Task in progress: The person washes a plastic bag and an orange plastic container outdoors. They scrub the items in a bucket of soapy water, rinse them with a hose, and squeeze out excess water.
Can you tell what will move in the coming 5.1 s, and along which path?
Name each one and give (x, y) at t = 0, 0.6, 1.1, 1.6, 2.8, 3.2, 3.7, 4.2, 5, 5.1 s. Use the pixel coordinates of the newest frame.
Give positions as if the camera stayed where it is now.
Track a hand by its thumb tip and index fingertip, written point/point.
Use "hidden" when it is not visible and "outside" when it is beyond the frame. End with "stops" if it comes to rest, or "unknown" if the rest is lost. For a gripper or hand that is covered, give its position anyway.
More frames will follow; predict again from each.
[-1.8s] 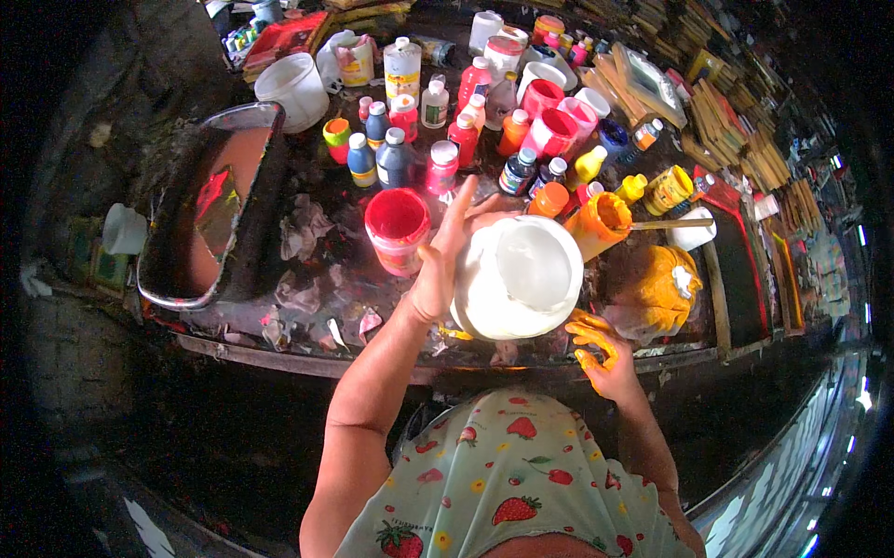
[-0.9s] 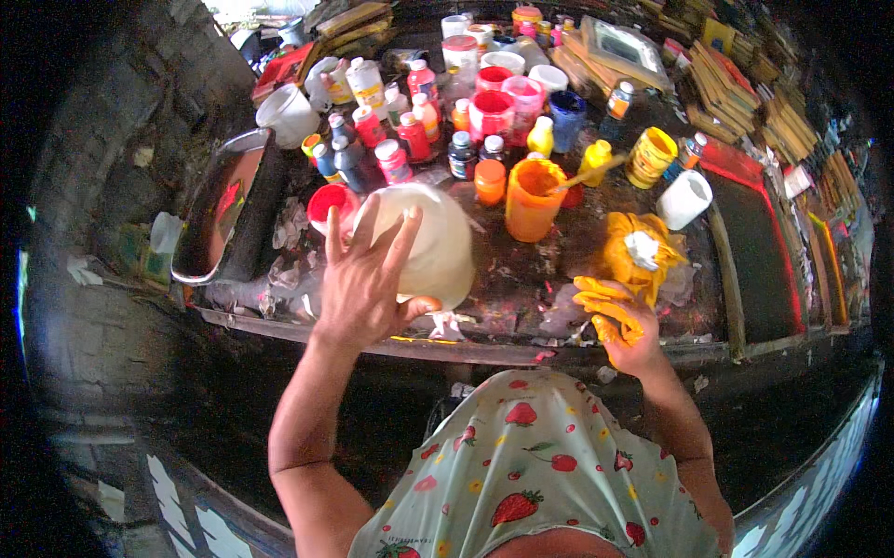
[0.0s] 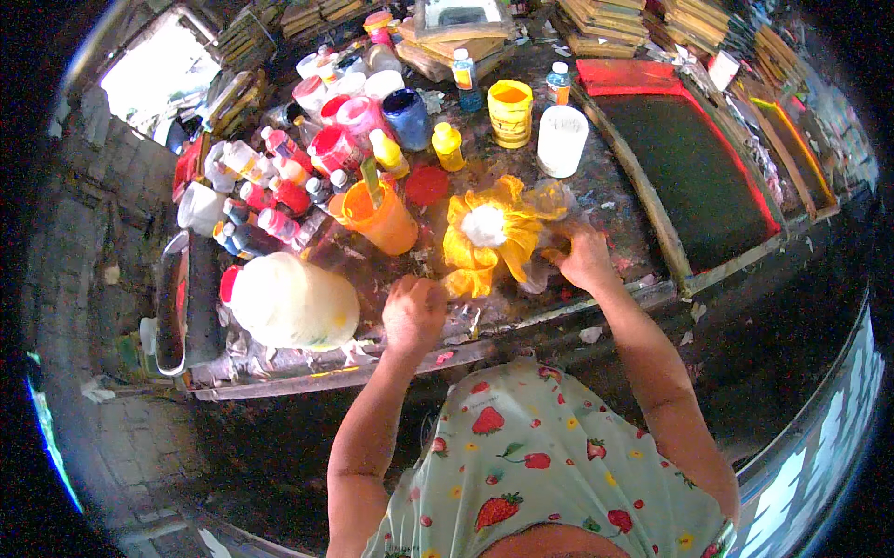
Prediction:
paint-stained translucent bag: (496, 234) (506, 224) (503, 216) (479, 199) (506, 120) (471, 77) (453, 55) (447, 56) (462, 51) (464, 53)
left hand: (441, 291)/(433, 287) (497, 132)/(484, 93) (435, 280)/(442, 267) (492, 251)/(468, 175) (520, 158)/(504, 115) (509, 106)/(488, 73) (463, 55)/(443, 42) (439, 57)/(432, 41) (448, 51)/(446, 35) (444, 44)/(444, 33)
right hand: (552, 256)/(557, 224) (525, 310)/(517, 303) (523, 283)/(544, 236) (502, 190)/(507, 151) (541, 165)/(547, 157) (475, 199)/(471, 152) (457, 154)/(458, 139) (453, 168)/(441, 163) (454, 170)/(449, 156) (454, 171)/(449, 162)

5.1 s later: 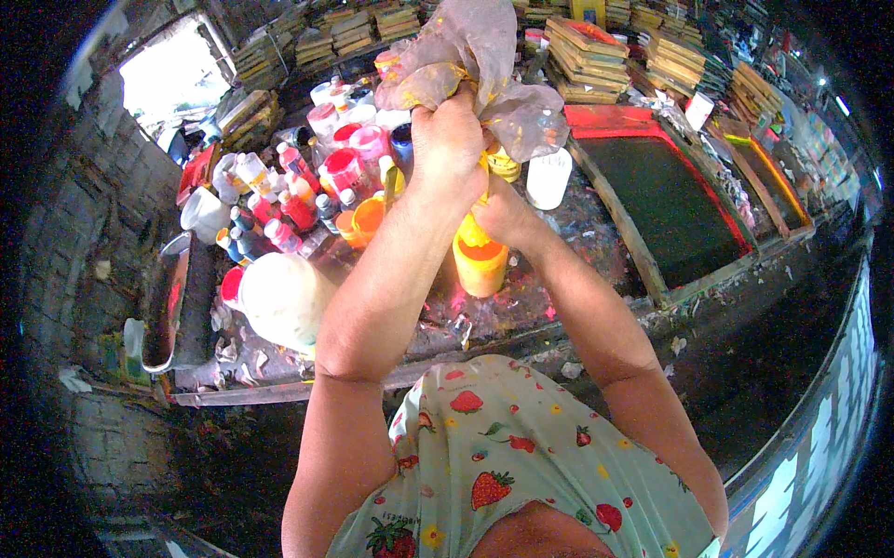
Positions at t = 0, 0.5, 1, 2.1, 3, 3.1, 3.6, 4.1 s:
paint-stained translucent bag: (475, 91) (472, 92) (475, 90) (470, 85) (468, 94) (466, 95) (442, 90) (423, 120)
left hand: (465, 80)/(464, 72) (467, 88)/(465, 73) (469, 87)/(468, 73) (456, 80)/(458, 64) (445, 67)/(451, 51) (437, 67)/(439, 51) (448, 97)/(437, 81) (425, 122)/(414, 106)
right hand: (457, 192)/(452, 186) (461, 198)/(459, 201) (462, 206)/(464, 205) (464, 226)/(469, 217) (495, 279)/(483, 262) (498, 281)/(488, 266) (465, 204)/(483, 154) (450, 199)/(447, 182)

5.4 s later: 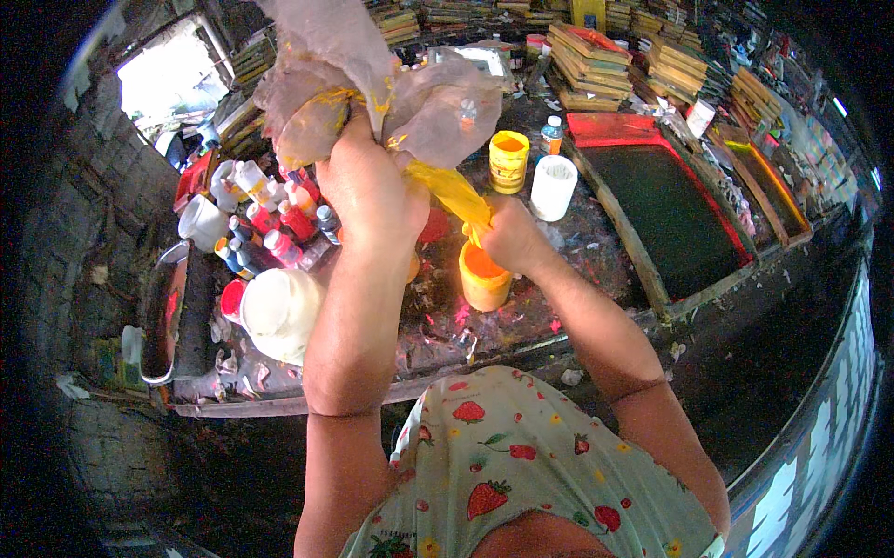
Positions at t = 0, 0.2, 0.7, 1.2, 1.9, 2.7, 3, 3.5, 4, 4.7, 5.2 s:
paint-stained translucent bag: (380, 119) (332, 115) (296, 146) (324, 145) (543, 103) (632, 127) (635, 131) (643, 140) (666, 133) (346, 1) hidden
orange plastic container: (412, 266) (412, 266) (412, 266) (412, 266) (412, 266) (412, 266) (412, 266) (412, 266) (400, 248) (218, 452) (156, 497)
flat paint stirring stick: hidden hidden hidden hidden hidden (362, 177) (328, 115) (450, 215) (451, 217) hidden hidden
left hand: (360, 101)/(371, 80) (295, 100)/(326, 66) (275, 140)/(299, 110) (299, 128)/(328, 102) (539, 133)/(533, 101) (369, 167)/(355, 177) (294, 53)/(305, 56) (461, 204)/(451, 192) (399, 271)/(395, 258) (259, 469)/(246, 464) (176, 511)/(169, 510)
right hand: (468, 219)/(463, 217) (476, 224)/(473, 225) (459, 270)/(466, 262) (479, 296)/(470, 270) (506, 214)/(537, 140) (618, 138)/(624, 113) (628, 130)/(632, 113) (635, 146)/(641, 123) (659, 138)/(669, 113) unknown

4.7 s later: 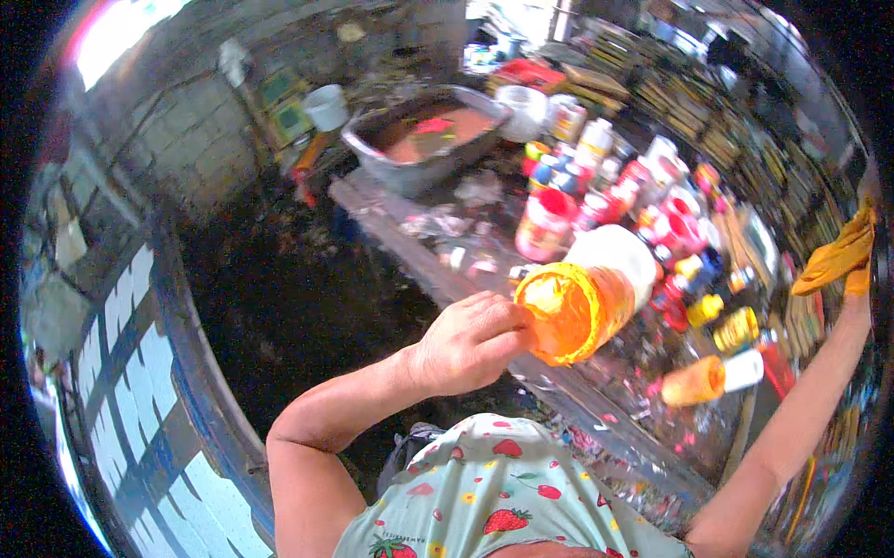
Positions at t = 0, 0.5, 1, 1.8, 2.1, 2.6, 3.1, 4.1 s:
paint-stained translucent bag: (842, 251) outside outside outside outside outside outside outside
orange plastic container: (573, 312) (243, 212) (230, 186) (225, 147) (222, 135) (272, 86) (327, 44) (347, 31)
left hand: (507, 347)/(525, 337) (244, 247)/(241, 237) (221, 203)/(218, 196) (216, 160)/(213, 154) (212, 148)/(209, 143) (262, 99)/(260, 93) (322, 53)/(321, 50) (346, 35)/(342, 32)

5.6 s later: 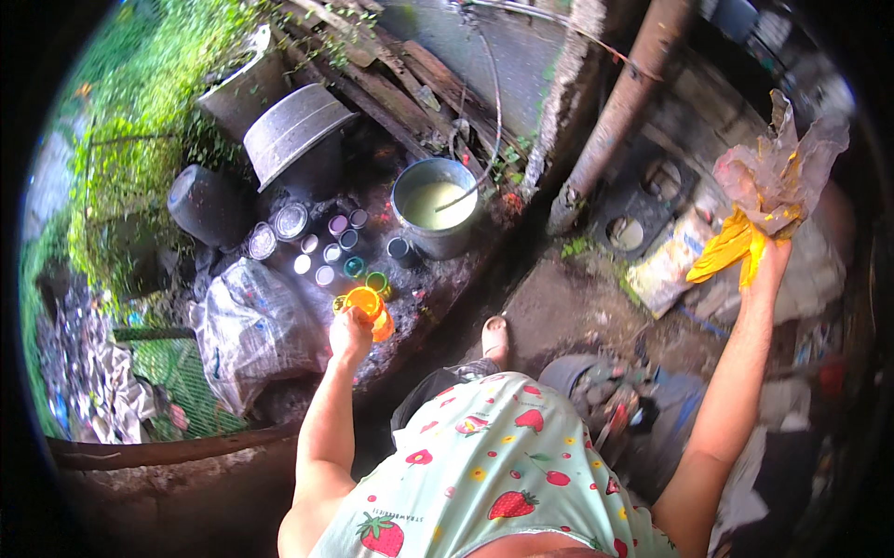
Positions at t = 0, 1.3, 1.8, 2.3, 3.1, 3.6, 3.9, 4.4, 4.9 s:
paint-stained translucent bag: (765, 198) (388, 162) (399, 204) stops
orange plastic container: (367, 311) (427, 327) (421, 307) (401, 288) (401, 263) (399, 271) stops
left hand: (366, 323)/(366, 321) (443, 315)/(438, 314) (431, 300)/(426, 301) (423, 276)/(406, 277) (406, 245)/(388, 241) (387, 245)/(371, 246) (402, 293)/(385, 304) (416, 288)/(398, 295) (432, 241)/(432, 242)
right hand: (753, 213)/(762, 197) (390, 145)/(379, 144) (414, 197)/(396, 197) (414, 197)/(399, 193) (440, 130)/(422, 126) (470, 35)/(458, 31) (454, 12)/(454, 10) outside (478, 208)/(452, 203)

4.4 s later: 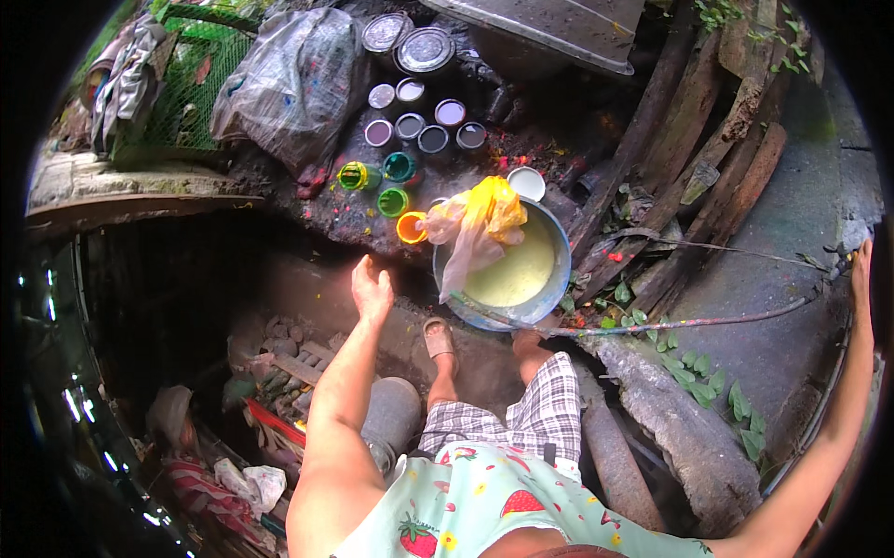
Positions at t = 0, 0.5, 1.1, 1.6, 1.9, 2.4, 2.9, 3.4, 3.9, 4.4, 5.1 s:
paint-stained translucent bag: (476, 223) (476, 223) (489, 210) (493, 197) (481, 194) (529, 135) (477, 188) (517, 206) (511, 113) (492, 207) (536, 199)
thin water hose: (664, 325) (659, 318) (675, 298) (691, 304) (689, 299) (702, 299) (685, 304) (682, 298) (678, 306) stops
left hand: (382, 271)/(366, 254) (436, 280)/(443, 275) (460, 190)/(462, 176) (479, 182)/(474, 179) (501, 140)/(501, 139) outside/(541, 37) (479, 137)/(479, 128) (602, 136)/(585, 138) (470, 42)/(510, 70) (492, 196)/(484, 175) (590, 151)/(600, 157)
right hand: (861, 252)/(867, 238) (496, 335)/(497, 296) (469, 231)/(470, 212) (489, 204)/(496, 178) (485, 153)/(509, 128) (509, 140)/(545, 132) (513, 218)/(526, 188) (487, 142)/(522, 116) (499, 197)/(520, 193) (509, 233)/(511, 210) (490, 192)/(506, 194)

